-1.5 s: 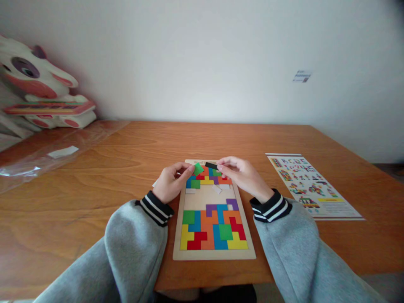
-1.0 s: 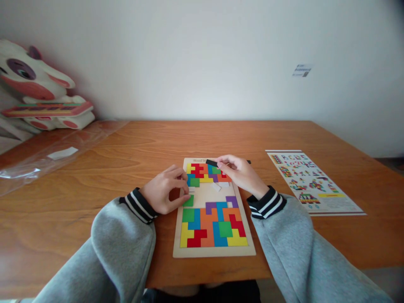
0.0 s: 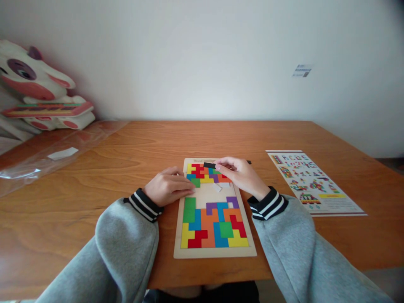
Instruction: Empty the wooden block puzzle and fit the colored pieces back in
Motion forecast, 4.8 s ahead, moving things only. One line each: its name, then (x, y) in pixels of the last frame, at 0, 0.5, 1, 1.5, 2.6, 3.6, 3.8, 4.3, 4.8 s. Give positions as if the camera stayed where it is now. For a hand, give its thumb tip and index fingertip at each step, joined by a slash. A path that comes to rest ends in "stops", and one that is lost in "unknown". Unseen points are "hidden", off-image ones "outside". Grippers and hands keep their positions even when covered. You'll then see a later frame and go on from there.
black bar block: (211, 166) (208, 170) (206, 173) (204, 172) (205, 173) stops
purple puzzle block: (234, 201) (234, 201) (234, 201) (234, 201) (232, 200) (231, 197) (230, 196) (229, 194) (228, 189)
left hand: (192, 191)/(196, 189) (191, 180)/(198, 176) (201, 177)/(200, 175) stops
right hand: (217, 166)/(213, 165) (213, 170)/(212, 169) (211, 171)/(211, 174) (215, 191)/(217, 189) (227, 203)/(233, 197) (226, 197)/(229, 196) (227, 197)/(230, 194) (228, 198)/(229, 195) (225, 199)/(231, 187)

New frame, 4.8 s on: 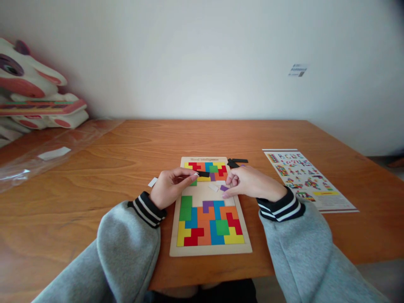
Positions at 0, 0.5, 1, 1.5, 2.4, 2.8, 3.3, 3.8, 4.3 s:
green square block: (187, 202) (187, 202) (187, 202) (187, 202) (187, 202) (185, 203) (227, 194) (229, 202) (227, 202)
black bar block: (203, 174) (203, 174) (203, 175) (203, 174) (199, 170) (194, 163) (195, 165) (204, 177) (203, 176)
purple puzzle block: (225, 189) (231, 179) hidden hidden (240, 178) stops
small white rectangular piece: (214, 188) (214, 188) (214, 189) (212, 192) hidden hidden (206, 192) stops
left hand: (199, 177)/(197, 175) (199, 177)/(198, 176) (199, 178)/(198, 176) (199, 177)/(198, 176) (196, 173)/(194, 171) (191, 166)/(189, 166) (191, 168)/(190, 168) (200, 180)/(199, 179) (200, 177)/(198, 176)
right hand: (222, 199)/(228, 187) (228, 185)/(231, 180) (211, 189)/(216, 187) (214, 196)/(215, 196) (190, 203)/(196, 192) (186, 209)/(190, 197) (225, 194)/(226, 192) (225, 200)/(228, 199) (205, 210)/(199, 211)

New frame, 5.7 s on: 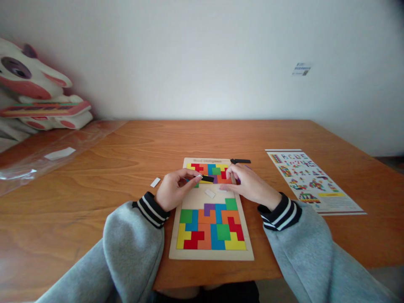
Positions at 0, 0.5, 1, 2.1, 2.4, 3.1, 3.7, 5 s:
black bar block: (206, 178) (210, 183) stops
black bar block: (241, 169) (241, 169) (241, 169) (241, 168) (241, 168) (244, 167) (224, 182) (219, 188)
small white rectangular piece: (222, 188) (216, 199) stops
left hand: (202, 178)/(200, 177) (204, 183)/(203, 182) (203, 192)/(209, 189) (200, 182)/(202, 180) (196, 179)/(204, 176) (202, 190)/(209, 186) (203, 194)/(210, 191) (205, 187)/(208, 185)
right hand: (218, 187)/(229, 180) (216, 181)/(215, 182) (213, 185)/(214, 186) (233, 167)/(233, 168) (239, 169)/(238, 169) (235, 167)/(239, 166) (221, 185)/(224, 181) (217, 188)/(219, 184)

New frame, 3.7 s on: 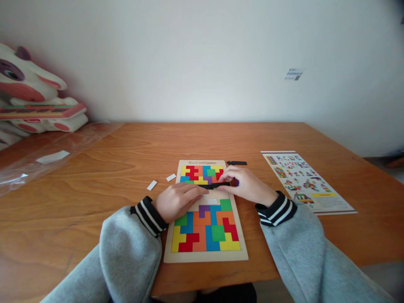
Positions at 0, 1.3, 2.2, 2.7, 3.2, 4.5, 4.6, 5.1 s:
left hand: (199, 197)/(207, 194) (202, 190)/(205, 187) (209, 212)/(217, 200) (209, 210)/(217, 200) (205, 202)/(208, 198) (205, 203)/(210, 201) (206, 205)/(212, 199) (209, 213)/(216, 198)
right hand: (217, 188)/(220, 184) (214, 190)/(216, 186) (217, 184)/(219, 186) (216, 184)/(219, 184) (213, 200)/(215, 198) (219, 184)/(219, 184) (222, 181)/(221, 182) (223, 180)/(220, 181)

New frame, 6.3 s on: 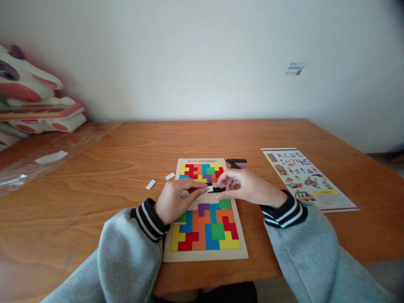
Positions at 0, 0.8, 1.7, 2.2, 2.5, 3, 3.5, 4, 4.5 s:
black bar block: (206, 185) (206, 185) (206, 185) (206, 185) (206, 185) (206, 185) (201, 188) (216, 187) (216, 187)
black bar block: (218, 189) (218, 189) (216, 194) (212, 197) stops
small white rectangular piece: (210, 189) (210, 196) (214, 201) (214, 201) (214, 201) (212, 199) (198, 176) (199, 180) hidden
left hand: (206, 190)/(208, 188) (205, 194)/(209, 193) (206, 199)/(210, 196) (206, 199)/(211, 196) (206, 200)/(209, 197) (205, 198)/(209, 198) (197, 178)/(196, 177) (199, 181)/(196, 182) (200, 181)/(197, 182)
right hand: (216, 201)/(218, 189) (219, 183)/(225, 187) (216, 191)/(221, 191) (221, 190)/(217, 191) (220, 190)/(223, 190) (216, 184)/(218, 184) (209, 195)/(201, 186) (221, 193)/(219, 188) (215, 188)/(220, 180)

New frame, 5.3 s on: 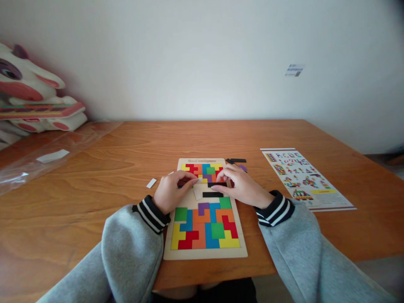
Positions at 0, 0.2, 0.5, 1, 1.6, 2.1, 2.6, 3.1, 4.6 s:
black bar block: (238, 160) (238, 160) (238, 160) (238, 160) (238, 160) (239, 161) (215, 190) (214, 193) (219, 194)
right hand: (212, 188)/(220, 184) (212, 193)/(219, 183) (218, 185)/(223, 178) (218, 189)/(222, 173) (241, 161)/(242, 161) (241, 161)/(242, 161) (218, 188)/(220, 189) (213, 191)/(215, 185) (206, 197)/(207, 196)

